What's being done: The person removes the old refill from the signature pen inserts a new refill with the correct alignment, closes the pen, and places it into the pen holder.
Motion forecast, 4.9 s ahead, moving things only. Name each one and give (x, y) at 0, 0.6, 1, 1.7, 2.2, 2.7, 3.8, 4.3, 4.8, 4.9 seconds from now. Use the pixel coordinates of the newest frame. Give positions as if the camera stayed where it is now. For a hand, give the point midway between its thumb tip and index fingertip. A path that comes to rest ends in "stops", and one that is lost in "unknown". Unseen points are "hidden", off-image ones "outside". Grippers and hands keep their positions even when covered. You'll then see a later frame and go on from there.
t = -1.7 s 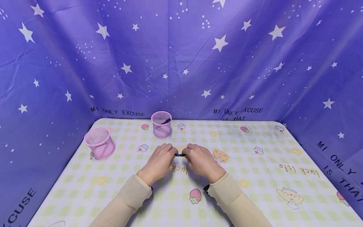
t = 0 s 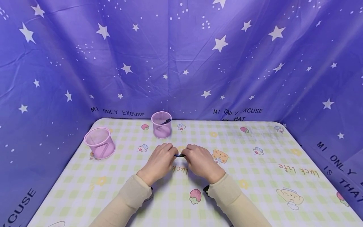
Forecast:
blue pen barrel: (176, 156) (176, 155) (176, 155) (176, 155) (175, 155) (174, 155) (172, 154) (171, 153) stops
left hand: (180, 157) (180, 156) (180, 156) (181, 157) (178, 156) (178, 156) (175, 155) (174, 155) stops

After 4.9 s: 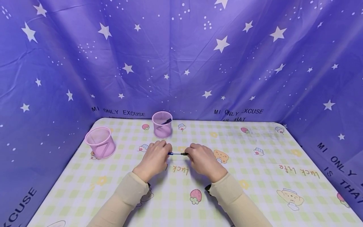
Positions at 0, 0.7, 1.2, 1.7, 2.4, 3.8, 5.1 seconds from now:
blue pen barrel: (170, 153) (168, 153) (166, 152) (164, 152) (161, 157) (159, 163) (160, 163)
left hand: (173, 155) (171, 154) (169, 154) (167, 154) (162, 159) (162, 165) (162, 165)

